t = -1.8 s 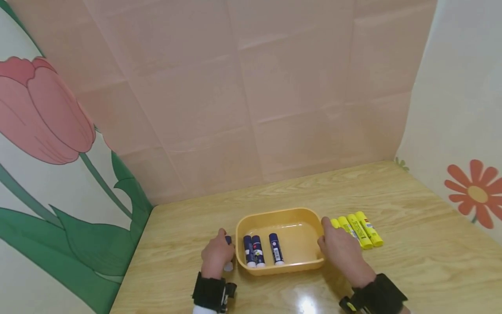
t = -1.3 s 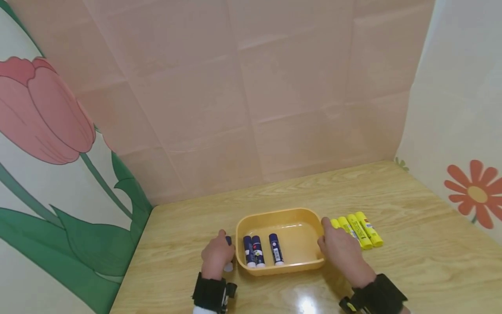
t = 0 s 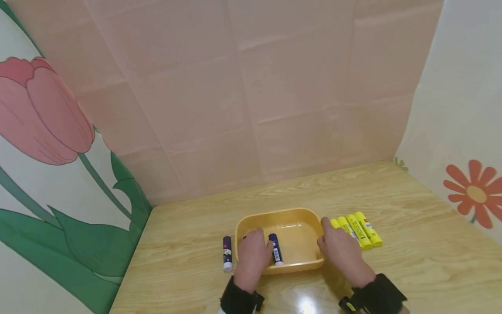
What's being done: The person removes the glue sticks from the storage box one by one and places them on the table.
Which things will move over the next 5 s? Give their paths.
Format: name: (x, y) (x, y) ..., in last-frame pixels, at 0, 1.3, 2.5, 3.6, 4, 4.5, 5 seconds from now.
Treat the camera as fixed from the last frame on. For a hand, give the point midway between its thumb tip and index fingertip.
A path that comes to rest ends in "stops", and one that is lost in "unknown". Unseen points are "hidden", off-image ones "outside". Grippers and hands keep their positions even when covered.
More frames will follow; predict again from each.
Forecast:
dark blue glue stick with white base: (276, 249) (277, 245) (268, 239) (252, 239) (244, 239) (232, 241) (220, 243)

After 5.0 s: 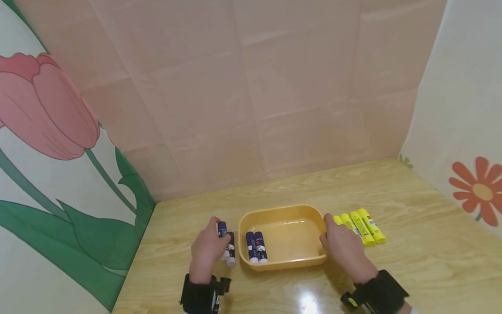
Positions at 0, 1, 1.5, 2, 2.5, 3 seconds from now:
dark blue glue stick with white base: (224, 238) (221, 247) stops
left hand: (238, 228) (234, 237) stops

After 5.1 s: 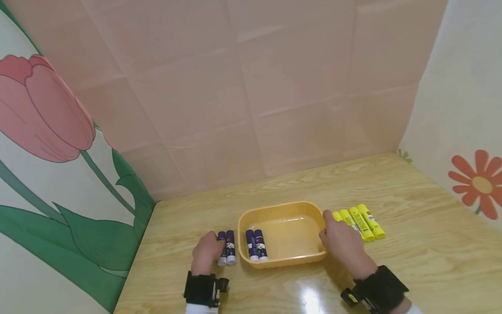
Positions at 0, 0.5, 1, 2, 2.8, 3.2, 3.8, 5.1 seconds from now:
left hand: (234, 242) (229, 241) (228, 235) (265, 230) (276, 240) (278, 238) (281, 237) (281, 233)

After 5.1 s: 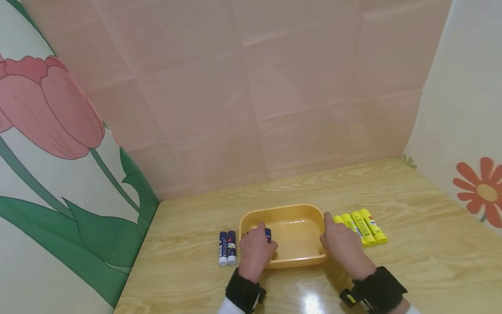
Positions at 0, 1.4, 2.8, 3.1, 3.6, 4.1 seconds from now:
dark blue glue stick with white base: (268, 239) (259, 233) (212, 238) (211, 240) (209, 244) (210, 248)
left hand: (282, 235) (273, 227) (225, 226) (223, 228) (221, 232) (222, 237)

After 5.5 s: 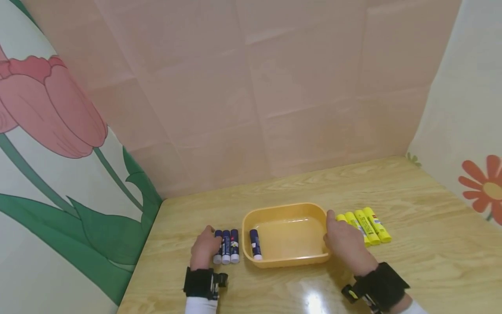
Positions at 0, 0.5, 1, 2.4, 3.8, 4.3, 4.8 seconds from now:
left hand: (229, 235) (228, 238) (227, 240) (231, 229) (252, 236) (248, 240) (248, 239)

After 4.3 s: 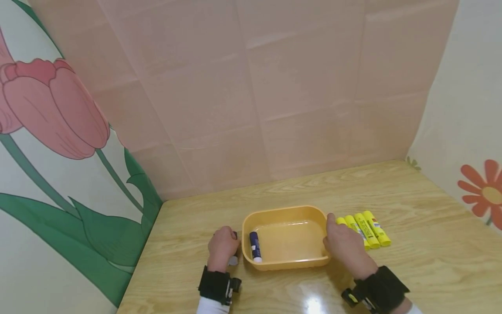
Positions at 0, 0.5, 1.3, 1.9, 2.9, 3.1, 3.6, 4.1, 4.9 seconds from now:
dark blue glue stick with white base: (256, 247) (256, 247) (256, 247) (256, 247) hidden hidden (267, 239) (269, 241) hidden
left hand: (248, 242) (247, 241) (248, 240) (237, 228) (276, 243) (276, 241) (278, 242) (282, 239) unknown

